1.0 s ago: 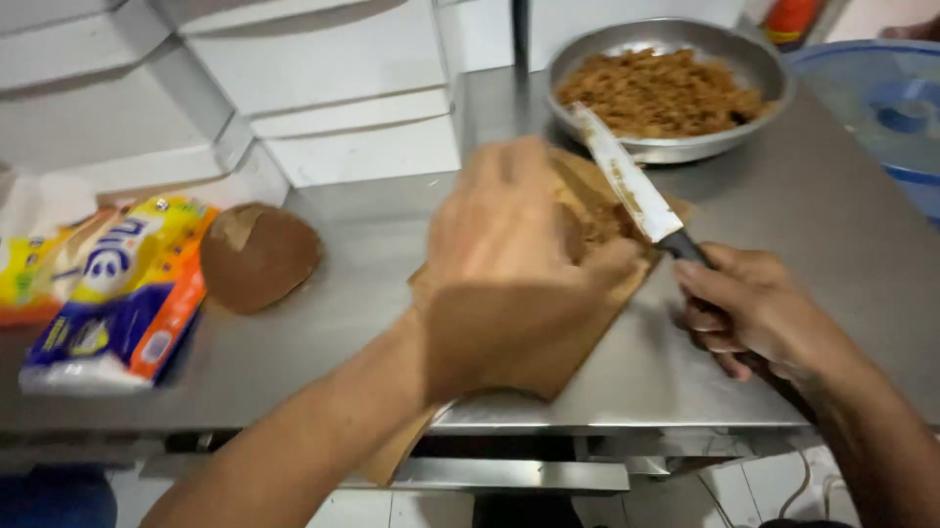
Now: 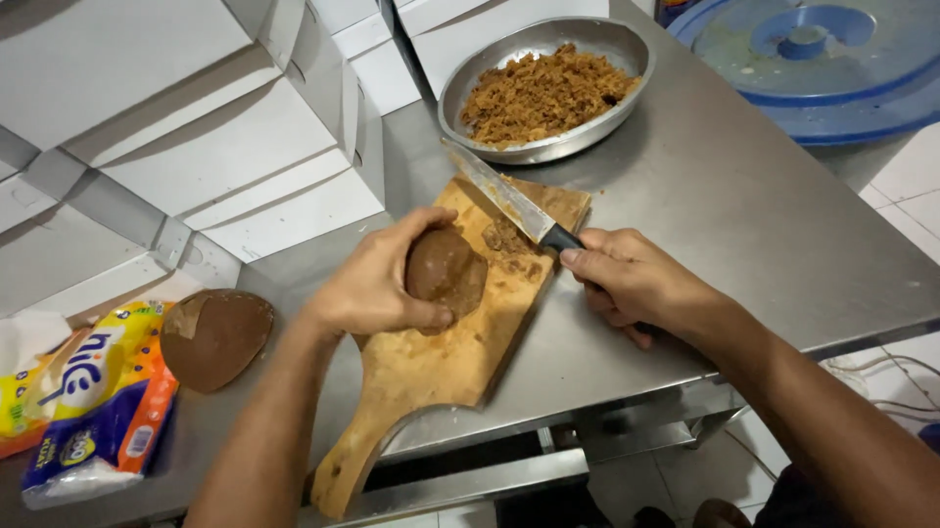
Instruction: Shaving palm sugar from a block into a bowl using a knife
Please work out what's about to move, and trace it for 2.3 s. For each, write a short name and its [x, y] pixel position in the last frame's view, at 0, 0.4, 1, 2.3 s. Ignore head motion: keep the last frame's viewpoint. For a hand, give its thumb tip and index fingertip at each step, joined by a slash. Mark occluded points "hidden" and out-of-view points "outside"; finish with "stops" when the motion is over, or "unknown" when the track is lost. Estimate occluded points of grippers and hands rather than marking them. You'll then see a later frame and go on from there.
black-handled kitchen knife: [538, 226] [495, 252] [504, 280] [493, 272]
left hand: [447, 318]/[450, 217] [423, 191]/[433, 163] [439, 235]/[462, 228] [428, 213]/[426, 255]
right hand: [564, 255]/[583, 284] [511, 294]/[533, 288] [546, 332]/[551, 329] [549, 340]/[543, 318]

